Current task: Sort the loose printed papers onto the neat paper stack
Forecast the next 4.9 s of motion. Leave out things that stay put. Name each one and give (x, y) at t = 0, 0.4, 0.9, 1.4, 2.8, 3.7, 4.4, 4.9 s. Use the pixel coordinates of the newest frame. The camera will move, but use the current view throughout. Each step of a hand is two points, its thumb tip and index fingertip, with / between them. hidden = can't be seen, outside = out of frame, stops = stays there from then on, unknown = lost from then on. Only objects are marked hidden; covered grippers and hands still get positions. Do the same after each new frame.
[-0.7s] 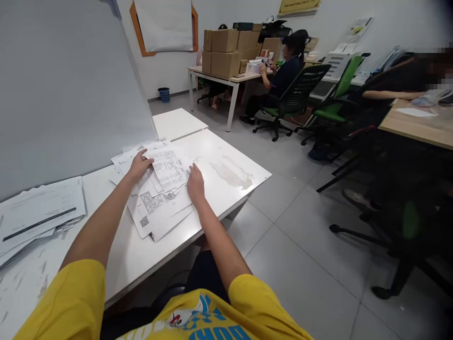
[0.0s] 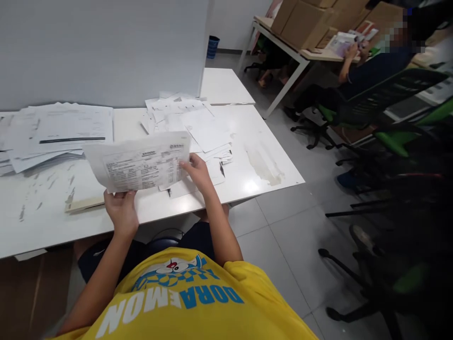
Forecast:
printed table form sheets: (140, 163) (141, 193) (160, 189) (161, 199) (155, 209) (157, 207) (119, 174) (72, 134)
cream stapler: (86, 203) (86, 203) (86, 203) (86, 203) (95, 204) stops
left hand: (136, 191)/(116, 184) (112, 216)/(99, 204) (130, 211)/(111, 194) (126, 215)/(120, 196) (106, 211)/(109, 198) (102, 214)/(111, 197) unknown
right hand: (179, 160)/(180, 159) (173, 189)/(176, 186) (178, 196)/(181, 186) (182, 200)/(183, 189) (175, 204)/(176, 195) (175, 205)/(176, 195) (161, 176)/(163, 165) (188, 155)/(196, 145)

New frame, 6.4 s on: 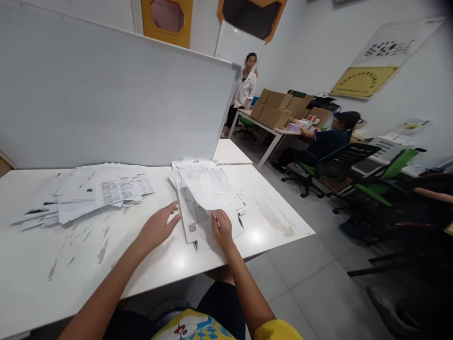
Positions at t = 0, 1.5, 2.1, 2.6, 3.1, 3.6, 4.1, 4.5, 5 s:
dense text sheets: (207, 191) (191, 222) (187, 219) (189, 222) (191, 230) (188, 246) (193, 245) stops
left hand: (179, 215)/(180, 207) (181, 230)/(178, 225) (184, 228)/(180, 219) (183, 233)/(180, 222) (164, 241)/(155, 227) (161, 261)/(149, 241) (171, 264)/(154, 237) (169, 262)/(157, 239) (151, 266)/(149, 241)
right hand: (212, 218)/(204, 214) (226, 190)/(224, 186) (198, 247)/(192, 240) (220, 235)/(215, 223) (218, 236)/(216, 225) (214, 241)/(208, 224) (216, 238)/(213, 225) (217, 236)/(213, 227) (211, 234)/(207, 226)

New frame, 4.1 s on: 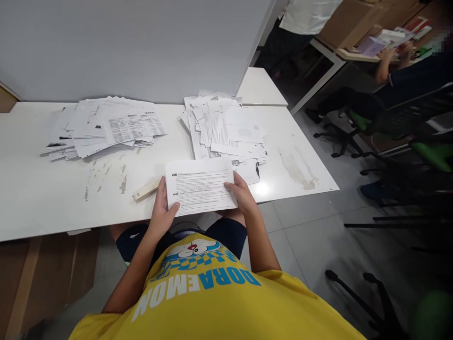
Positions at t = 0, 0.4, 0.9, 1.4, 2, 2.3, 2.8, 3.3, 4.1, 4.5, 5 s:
dense text sheets: (201, 186) (202, 187) (201, 188) (201, 187) (203, 183) (206, 180) (196, 184) (198, 186) (191, 189) (195, 191) (194, 191)
left hand: (180, 200)/(162, 176) (178, 198)/(166, 179) (162, 200)/(158, 180) (161, 199)/(161, 180) (178, 210)/(186, 194) (199, 215)/(195, 189) (178, 209)/(192, 193) (173, 213)/(189, 197) (163, 203)/(157, 180) (161, 199)/(159, 178) (161, 196)/(159, 175)
right hand: (225, 182)/(222, 170) (226, 180)/(223, 172) (220, 178)/(216, 171) (220, 175)/(216, 168) (220, 175)/(215, 168) (220, 174)/(213, 167) (218, 175)/(212, 168) (220, 177)/(215, 168) (215, 180)/(211, 167) stops

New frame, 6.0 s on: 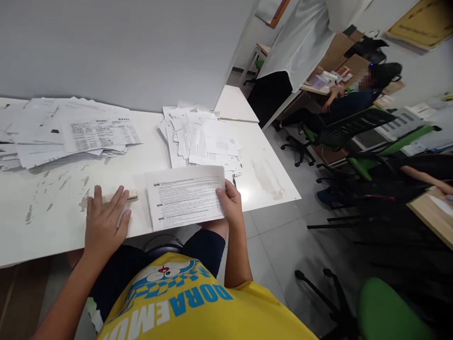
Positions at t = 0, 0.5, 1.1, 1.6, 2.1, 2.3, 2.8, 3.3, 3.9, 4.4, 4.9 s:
dense text sheets: (187, 196) (151, 192) (74, 135) stops
faintly printed white sheets: hidden hidden (222, 137) (216, 138) (215, 141) (215, 142) (186, 179) (223, 162) (227, 176) (205, 179) (174, 202)
left hand: (130, 211)/(129, 188) (117, 190)/(119, 183) (63, 123)/(10, 111) (158, 225)/(174, 221) (171, 224)/(184, 225) (168, 219)/(181, 220) (163, 183)/(141, 155) unknown
right hand: (215, 187)/(212, 178) (186, 183)/(183, 171) (221, 167)/(223, 157) (210, 161)/(207, 154) (198, 160)/(200, 161) (203, 162)/(200, 163) (224, 168)/(218, 169) (259, 169)/(254, 161) (249, 180)/(256, 172) (237, 183)/(250, 163) (205, 200)/(201, 194)

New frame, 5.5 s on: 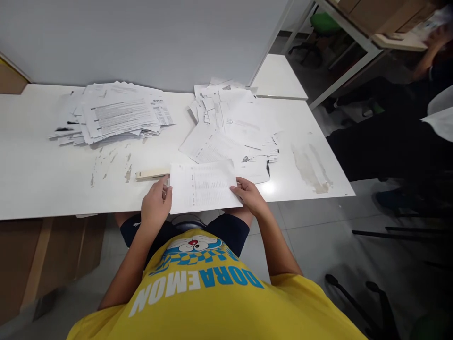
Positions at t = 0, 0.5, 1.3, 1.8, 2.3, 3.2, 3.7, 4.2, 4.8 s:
faintly printed white sheets: (204, 186) (202, 189) (202, 189) (187, 166) (115, 108) stops
faintly printed white sheets: (219, 151) (219, 151) (219, 151) (221, 154) (223, 155) (260, 134) (255, 145) (229, 170) (252, 180)
left hand: (169, 188)/(166, 174) (160, 186)/(163, 168) (160, 187)/(165, 169) (156, 172)/(149, 154) (103, 110)/(72, 94) (210, 131)/(215, 121) (221, 140)/(226, 147) (216, 194)/(225, 186) (210, 197)/(201, 177)
right hand: (230, 187)/(226, 183) (227, 188)/(224, 183) (228, 187)/(226, 184) (221, 169)/(219, 164) (233, 155)/(244, 144) (278, 157)/(285, 147) (271, 164)/(275, 156) (249, 192)/(251, 184) (256, 197)/(253, 192)

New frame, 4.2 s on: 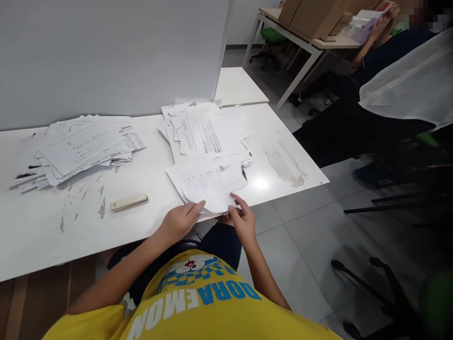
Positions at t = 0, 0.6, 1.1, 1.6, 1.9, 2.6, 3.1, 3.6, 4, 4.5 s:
faintly printed white sheets: (207, 187) (229, 193) (192, 200) (191, 196) (191, 202) (183, 206) (177, 213) (178, 211) (174, 169) (83, 141)
left hand: (197, 214)/(204, 205) (190, 219)/(175, 203) (160, 208)/(144, 182) (159, 202)/(155, 190) (158, 208)/(154, 195) (136, 213)/(138, 196) (131, 211)/(140, 195) (140, 215)/(141, 196) (141, 215)/(137, 198) (138, 217)/(139, 200)
right hand: (230, 205)/(232, 195) (235, 210)/(233, 204) (222, 196)/(219, 190) (222, 195)/(221, 191) (222, 201)/(220, 200) (214, 207)/(212, 205) (208, 210)/(206, 208) (207, 210)/(206, 210) (210, 174)/(207, 173) (117, 142)/(119, 136)

